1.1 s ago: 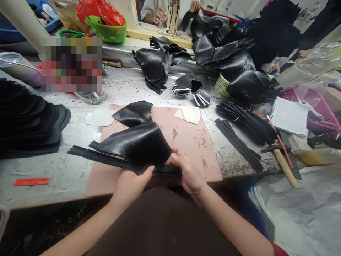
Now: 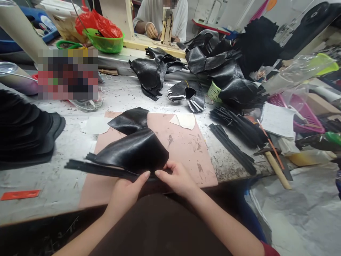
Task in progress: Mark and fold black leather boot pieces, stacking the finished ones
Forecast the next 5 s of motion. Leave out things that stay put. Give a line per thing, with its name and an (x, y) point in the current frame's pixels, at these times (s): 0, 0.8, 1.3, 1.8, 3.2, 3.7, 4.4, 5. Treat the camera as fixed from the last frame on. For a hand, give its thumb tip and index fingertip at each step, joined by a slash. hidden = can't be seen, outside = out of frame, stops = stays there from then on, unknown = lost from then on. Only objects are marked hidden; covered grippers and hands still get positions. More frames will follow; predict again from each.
black leather boot piece with zipper: (134, 154) (131, 159) (143, 163) (144, 160) (145, 154) stops
translucent white marking pen: hidden hidden hidden (199, 137) (178, 179) (177, 180) stops
left hand: (150, 171)/(148, 172) (146, 171)/(149, 171) (148, 197)/(153, 200) (154, 189)/(159, 188) (151, 188)/(152, 190) stops
right hand: (154, 172)/(160, 174) (151, 171)/(157, 175) (187, 150)/(188, 145) (199, 147)/(204, 148) (164, 176)/(158, 177) (164, 177)/(159, 179) stops

